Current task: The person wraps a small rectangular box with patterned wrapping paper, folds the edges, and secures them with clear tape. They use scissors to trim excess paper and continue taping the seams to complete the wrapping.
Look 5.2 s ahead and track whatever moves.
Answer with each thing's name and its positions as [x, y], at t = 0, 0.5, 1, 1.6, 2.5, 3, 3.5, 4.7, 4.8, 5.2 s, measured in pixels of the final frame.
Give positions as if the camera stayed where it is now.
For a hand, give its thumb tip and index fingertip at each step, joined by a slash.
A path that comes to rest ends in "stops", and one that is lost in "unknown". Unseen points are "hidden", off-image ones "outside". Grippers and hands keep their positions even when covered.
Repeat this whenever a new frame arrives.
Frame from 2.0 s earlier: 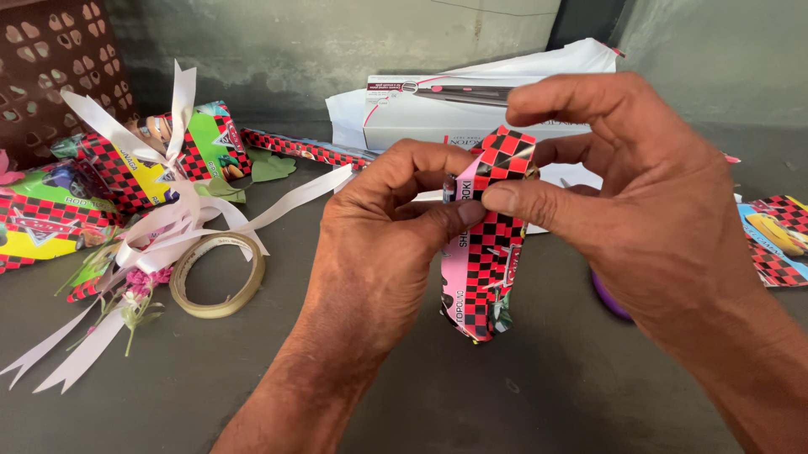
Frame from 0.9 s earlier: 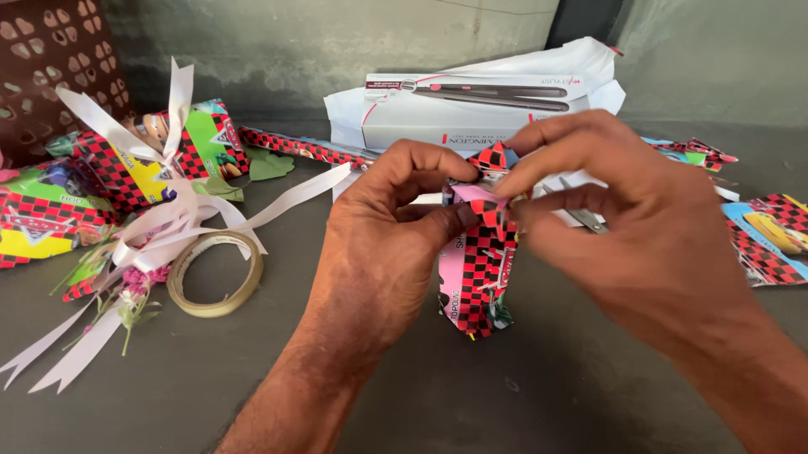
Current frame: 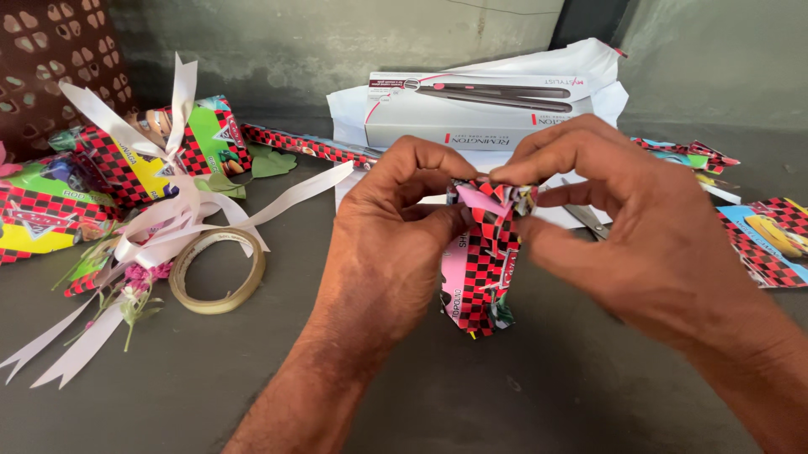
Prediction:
left hand: [476, 211]/[469, 186] [478, 215]/[462, 174] [481, 216]/[469, 183] [482, 212]/[468, 180] [482, 209]/[468, 172] [479, 185]/[457, 180] [492, 219]/[475, 185] [487, 170]/[477, 199] [487, 165]/[474, 198] [481, 152]/[471, 187]
right hand: [528, 227]/[508, 185] [517, 205]/[511, 183] [520, 213]/[517, 169] [529, 177]/[520, 170] [511, 214]/[489, 161] [541, 150]/[522, 152] [547, 128]/[521, 155] [536, 143]/[515, 129] [534, 143]/[517, 129] [526, 166]/[507, 130]

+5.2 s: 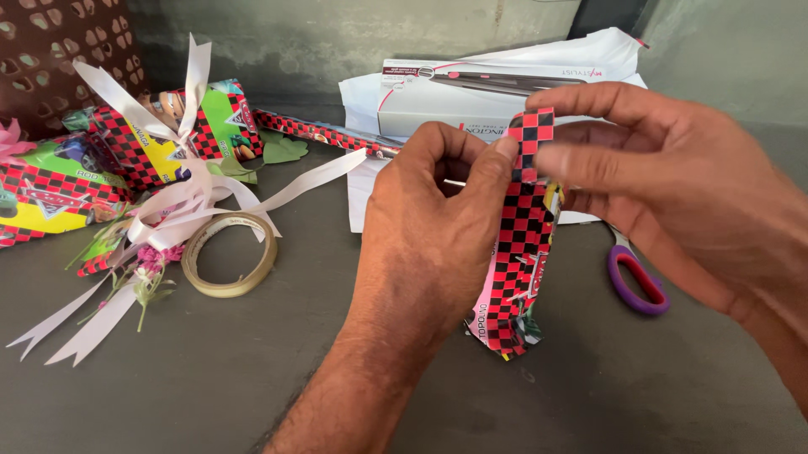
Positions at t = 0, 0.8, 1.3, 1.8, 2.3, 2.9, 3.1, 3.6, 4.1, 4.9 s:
small box wrapped in red checkered paper: [518, 252] [523, 253] [523, 265] [515, 283] [512, 288] [520, 227] [519, 228] [513, 235] stops
left hand: [512, 137]/[497, 174] [521, 167]/[514, 164] [524, 183]/[515, 163] [523, 175]/[519, 180] [510, 188]/[503, 190] [517, 150]/[506, 158] [507, 149]/[494, 166] [496, 166]/[491, 156] [502, 161]/[502, 152] [505, 167]/[511, 165]
right hand: [557, 154]/[536, 116] [562, 172]/[558, 117] [571, 164]/[557, 148] [564, 170]/[548, 167] [563, 161]/[538, 171] [562, 146]/[555, 123] [562, 150]/[541, 147] [546, 157]/[535, 150] [555, 151]/[544, 145] [563, 142]/[538, 139]

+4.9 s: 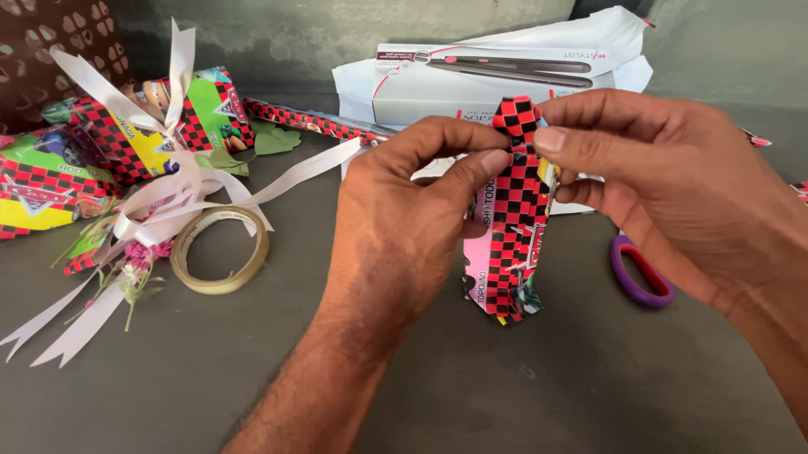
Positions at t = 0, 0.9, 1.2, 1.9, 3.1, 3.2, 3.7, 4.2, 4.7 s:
small box wrapped in red checkered paper: [508, 227] [510, 228] [508, 235] [507, 233] [497, 239] [501, 245] [504, 271] [490, 273] [452, 259]
purple-handled scissors: [638, 267] [638, 267] [638, 267] [638, 267] [638, 267] [638, 267] [638, 267] [676, 249] [704, 234]
left hand: [500, 156]/[505, 153] [496, 161]/[494, 126] [496, 160]/[503, 157] [503, 157]/[496, 161] [486, 172]/[486, 140] [486, 171]/[488, 141] [491, 175]/[497, 171] [489, 183]/[494, 174] [452, 168]/[447, 157]
right hand: [559, 129]/[534, 127] [560, 134]/[546, 130] [563, 155]/[536, 145] [585, 156]/[546, 134] [606, 154]/[594, 156] [622, 204]/[624, 192] [623, 251]/[649, 220] [634, 279]/[660, 233] [647, 243]/[660, 230]

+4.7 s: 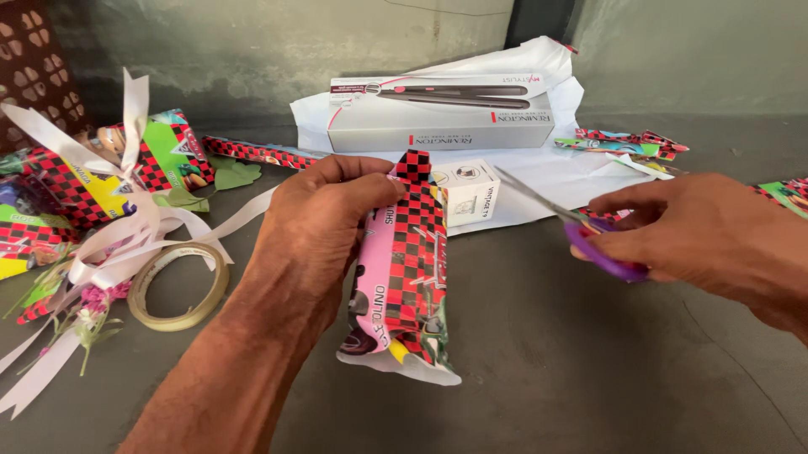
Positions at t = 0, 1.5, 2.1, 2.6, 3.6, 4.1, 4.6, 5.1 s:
small box wrapped in red checkered paper: [404, 271] [374, 296] [402, 278] [432, 242] [430, 255] [422, 252] [427, 247] [430, 244]
purple-handled scissors: [583, 227] [503, 225] [557, 186] [563, 233] hidden hidden hidden hidden
left hand: [396, 187]/[394, 178] [388, 205]/[388, 207] [391, 194]/[369, 163] [419, 189]/[400, 133] [418, 206]/[420, 183] [416, 191]/[409, 183] [412, 188]/[392, 175] [405, 190]/[400, 174]
right hand: [585, 245]/[600, 232] [541, 245]/[524, 216] [567, 200]/[588, 189] [584, 264]/[601, 241] [465, 206]/[463, 183] [451, 208]/[449, 185] [452, 205]/[449, 183] [457, 201]/[454, 170]

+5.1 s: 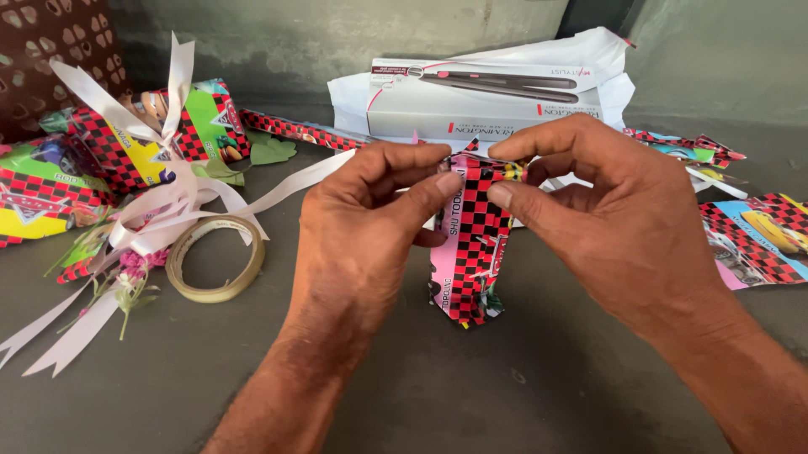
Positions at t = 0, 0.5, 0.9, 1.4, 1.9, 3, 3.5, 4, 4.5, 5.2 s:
small box wrapped in red checkered paper: [471, 240] [469, 243] [469, 262] [395, 339] [401, 329] [409, 292] [411, 290] [411, 290] [418, 291] [427, 287]
left hand: [450, 181]/[443, 163] [450, 182]/[455, 147] [454, 185]/[459, 161] [371, 237]/[383, 233] [375, 230]/[384, 228] [399, 206]/[399, 192] [410, 203]/[407, 195] [413, 200]/[410, 188] [405, 201]/[402, 198] [412, 199]/[409, 194]
right hand: [503, 197]/[503, 162] [499, 196]/[492, 168] [501, 184]/[494, 165] [485, 190]/[484, 168] [446, 215]/[447, 186] [450, 149]/[447, 141] [448, 169]/[445, 158] [444, 192]/[441, 180] [438, 214]/[437, 176] [452, 213]/[451, 174]

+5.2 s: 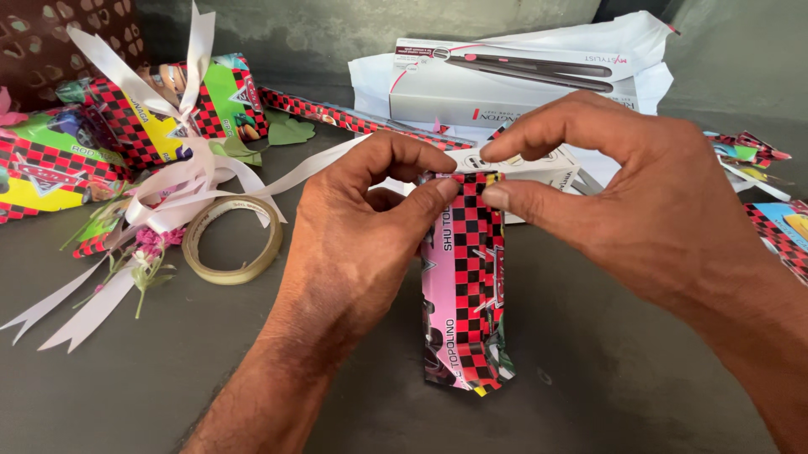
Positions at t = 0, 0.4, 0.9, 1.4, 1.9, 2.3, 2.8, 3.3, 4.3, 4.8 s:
small box wrapped in red checkered paper: [465, 280] [468, 284] [475, 299] [480, 303] [490, 290] [490, 290] [452, 189] [435, 165] [467, 170] [464, 173]
left hand: [455, 185]/[449, 179] [453, 192]/[452, 167] [449, 194]/[459, 184] [460, 195]/[472, 191] [492, 222]/[473, 176] [486, 223]/[471, 181] [390, 155]/[371, 127] [361, 159]/[373, 156] [435, 144]/[376, 137] [456, 141]/[397, 129]
right hand: [497, 202]/[497, 160] [494, 202]/[491, 177] [495, 220]/[481, 193] [509, 191]/[494, 179] [513, 195]/[503, 163] [518, 188]/[504, 178] [538, 158]/[493, 153] [532, 156]/[487, 126] [539, 203]/[515, 155] [537, 199]/[525, 162]

